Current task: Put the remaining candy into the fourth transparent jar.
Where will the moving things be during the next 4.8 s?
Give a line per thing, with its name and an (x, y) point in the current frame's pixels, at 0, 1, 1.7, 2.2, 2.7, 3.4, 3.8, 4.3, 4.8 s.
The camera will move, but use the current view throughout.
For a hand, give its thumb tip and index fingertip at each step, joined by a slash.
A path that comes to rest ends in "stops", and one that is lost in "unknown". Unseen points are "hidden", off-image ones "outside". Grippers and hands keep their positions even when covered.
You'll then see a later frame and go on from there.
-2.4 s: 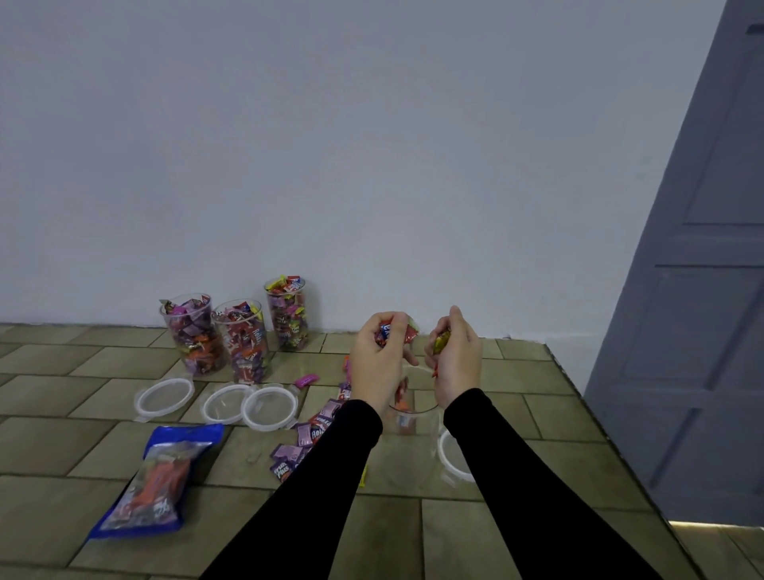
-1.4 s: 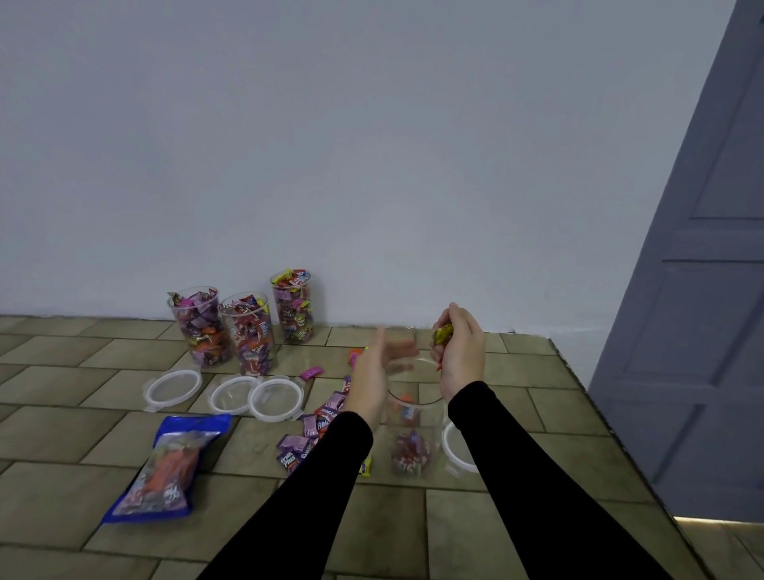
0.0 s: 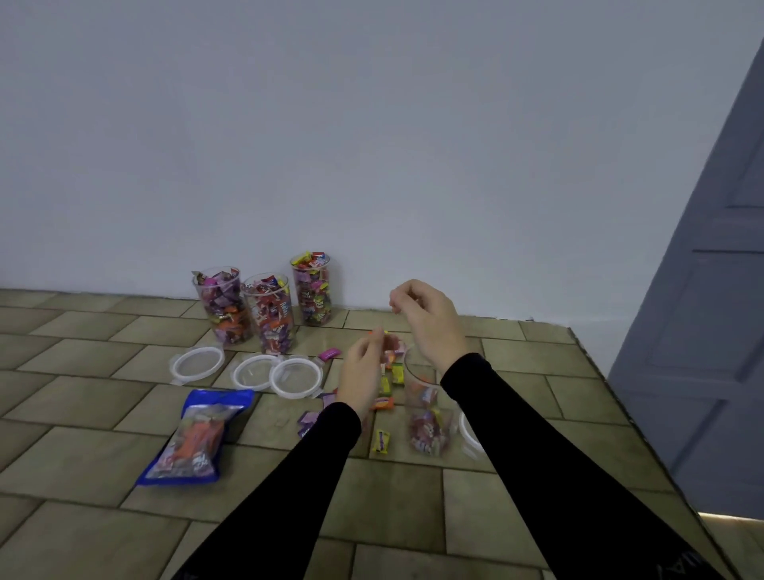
handful of wrapped candies: (310, 421) hidden (337, 399) (317, 341) (352, 314) (412, 302) (418, 307) (425, 330) (424, 340)
handful of wrapped candies: hidden (348, 378) (350, 396) hidden hidden (478, 319) (476, 322) (469, 325) (468, 325)
left hand: (377, 327)/(401, 342) (345, 397)/(342, 386) (338, 387)/(339, 391) (333, 345)/(337, 344) (347, 296)/(353, 308) (408, 284)/(419, 295) (418, 291)/(427, 302) (428, 304)/(430, 328) (425, 295)/(448, 306)
right hand: (393, 294)/(393, 312) (349, 377)/(352, 377) (346, 364)/(354, 375) (318, 299)/(328, 327) (392, 239)/(378, 273) (517, 283)/(491, 296) (516, 288)/(489, 300) (513, 284)/(484, 299) (510, 284)/(481, 299)

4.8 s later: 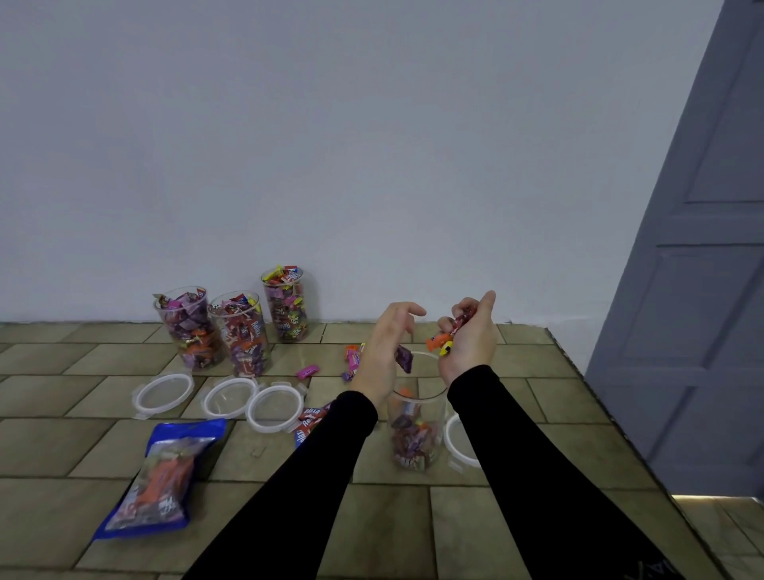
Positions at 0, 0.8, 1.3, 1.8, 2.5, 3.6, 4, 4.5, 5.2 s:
handful of wrapped candies: (449, 336) (441, 337) (434, 339) (429, 334) hidden hidden hidden hidden hidden
handful of wrapped candies: hidden hidden hidden hidden hidden (358, 398) (343, 373) (348, 365) (356, 352)
handful of wrapped candies: (353, 360) (353, 360) (353, 360) (353, 360) (353, 360) (353, 360) (354, 352) (358, 358) (400, 323)
left hand: (402, 309)/(427, 318) (375, 330)/(421, 352) (375, 330)/(417, 353) (375, 335)/(419, 362) (377, 332)/(420, 358) (375, 392)/(357, 360) (351, 369)/(329, 357) (342, 362)/(338, 360) (352, 343)/(351, 332)
right hand: (488, 291)/(460, 309) (437, 293)/(444, 316) (430, 296)/(431, 320) (425, 303)/(429, 319) (404, 321)/(400, 319) (369, 379)/(367, 372) (351, 365)/(342, 347) (349, 362)/(363, 363) (383, 312)/(392, 332)

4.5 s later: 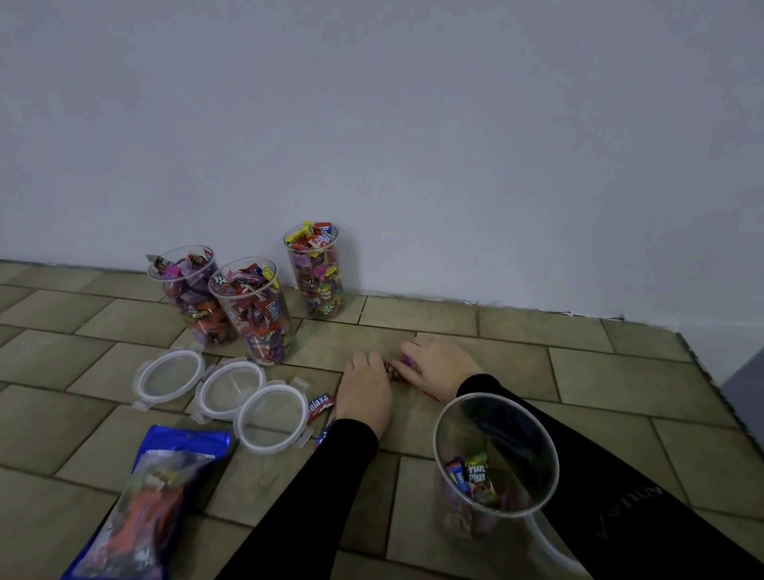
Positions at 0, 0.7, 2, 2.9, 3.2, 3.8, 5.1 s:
handful of wrapped candies: (391, 367) (403, 359) (453, 387) (491, 547) hidden hidden hidden
handful of wrapped candies: (405, 365) (474, 335) (541, 371) (537, 365) (536, 366) (533, 380) (475, 436)
left hand: (382, 361)/(377, 354) (397, 347)/(397, 328) (487, 359)/(482, 341) (520, 380)/(497, 337) (436, 365)/(487, 365) (429, 367)/(498, 388) (426, 358)/(492, 380)
right hand: (391, 361)/(409, 360) (446, 308)/(457, 339) (592, 301)/(534, 344) (594, 305)/(536, 348) (577, 307)/(535, 345) (510, 359)/(525, 360) (507, 393)/(486, 377)

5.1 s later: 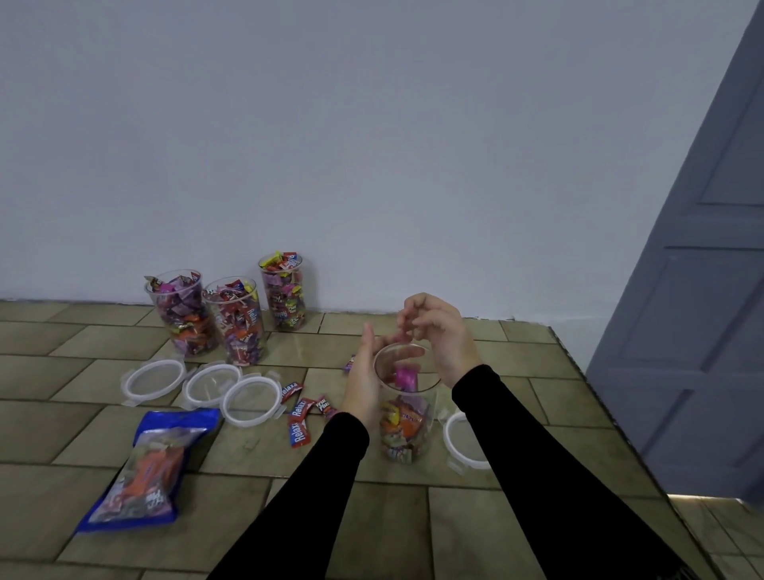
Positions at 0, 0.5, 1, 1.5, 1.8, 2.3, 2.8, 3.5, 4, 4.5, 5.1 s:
handful of red wrapped candies: (302, 413) (298, 393) (295, 379) (326, 383) (344, 386) (348, 382) (352, 378) (334, 316) (371, 316) (402, 390) hidden
small bunch of purple and red candies: (351, 364) (351, 364) (351, 364) (365, 370) (367, 373) (369, 385) (387, 358) (422, 304) (418, 313) (420, 317) (407, 336)
left hand: (370, 321)/(414, 340) (341, 380)/(329, 366) (349, 386)/(330, 370) (355, 377)/(343, 367) (354, 381)/(340, 376) (350, 384)/(347, 389) (361, 372)/(355, 388) (344, 292)/(347, 324) (387, 293)/(390, 319) (390, 303)/(406, 328) (356, 319)/(406, 347)
right hand: (415, 326)/(404, 319) (415, 323)/(410, 328) (363, 376)/(360, 352) (362, 376)/(357, 363) (364, 372)/(363, 367) (367, 382)/(369, 367) (403, 355)/(407, 361) (431, 276)/(422, 311) (432, 288)/(419, 321) (434, 288)/(419, 322) (413, 324)/(403, 326)

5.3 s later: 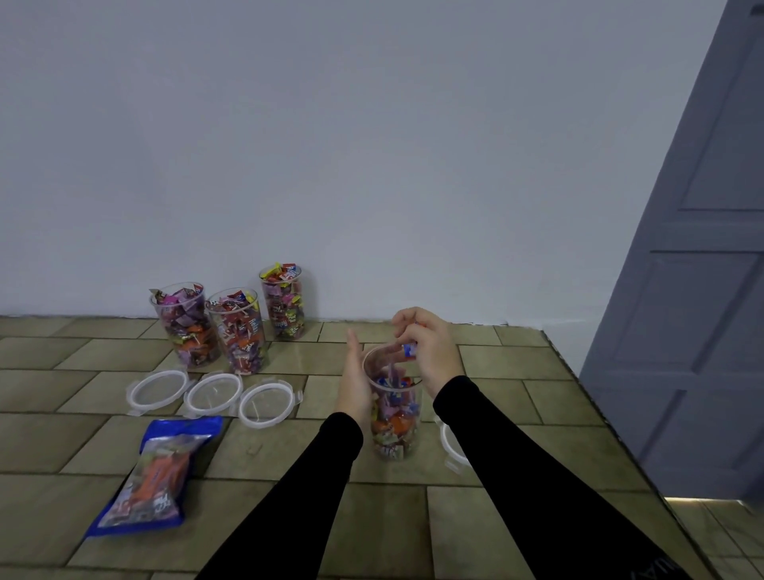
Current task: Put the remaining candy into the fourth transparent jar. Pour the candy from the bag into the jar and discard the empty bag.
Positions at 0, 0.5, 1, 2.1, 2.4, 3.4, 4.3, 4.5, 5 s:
blue-edged clear candy bag: (156, 476) (156, 476) (156, 476) (209, 433) (268, 428) (330, 436) (320, 454) (320, 452) (318, 440)
left hand: (356, 328)/(410, 359) (349, 329)/(389, 347) (246, 387)/(254, 400) (219, 368)/(205, 403) (272, 374)/(269, 398) (325, 392)/(314, 404) (322, 396)/(323, 402) (318, 392)/(320, 399) (301, 389)/(315, 382)
right hand: (405, 343)/(392, 328) (386, 332)/(383, 334) (252, 399)/(251, 404) (229, 387)/(230, 396) (271, 381)/(286, 397) (335, 404)/(338, 428) (327, 422)/(330, 443) (326, 417)/(329, 442) (342, 420)/(346, 442)

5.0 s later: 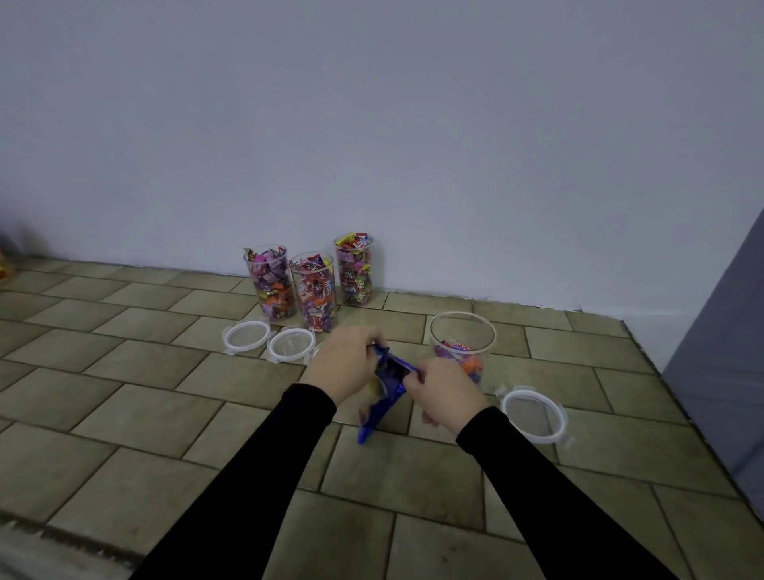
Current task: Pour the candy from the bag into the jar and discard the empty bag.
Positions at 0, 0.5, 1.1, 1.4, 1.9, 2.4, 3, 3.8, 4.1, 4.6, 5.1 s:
blue-edged clear candy bag: (387, 389) (393, 375) (391, 367) (397, 369) (385, 366) (387, 326) (409, 291) (434, 285) (437, 283) (435, 280) (445, 272)
left hand: (373, 343)/(385, 339) (384, 346)/(391, 328) (377, 362)/(387, 333) (363, 337)/(372, 342) (371, 364)/(387, 398) (362, 331)/(386, 349) (371, 294)/(384, 300) (398, 267)/(406, 278) (401, 262)/(407, 271) (402, 256)/(408, 262) (413, 243)/(409, 242)
right hand: (409, 376)/(411, 395) (408, 364)/(423, 380) (413, 357)/(427, 374) (411, 353)/(422, 366) (388, 341)/(376, 320) (409, 267)/(395, 278) (449, 255)/(436, 255) (485, 282)/(473, 274) (484, 287)/(475, 290) (484, 291)/(477, 297) (494, 288)/(485, 283)

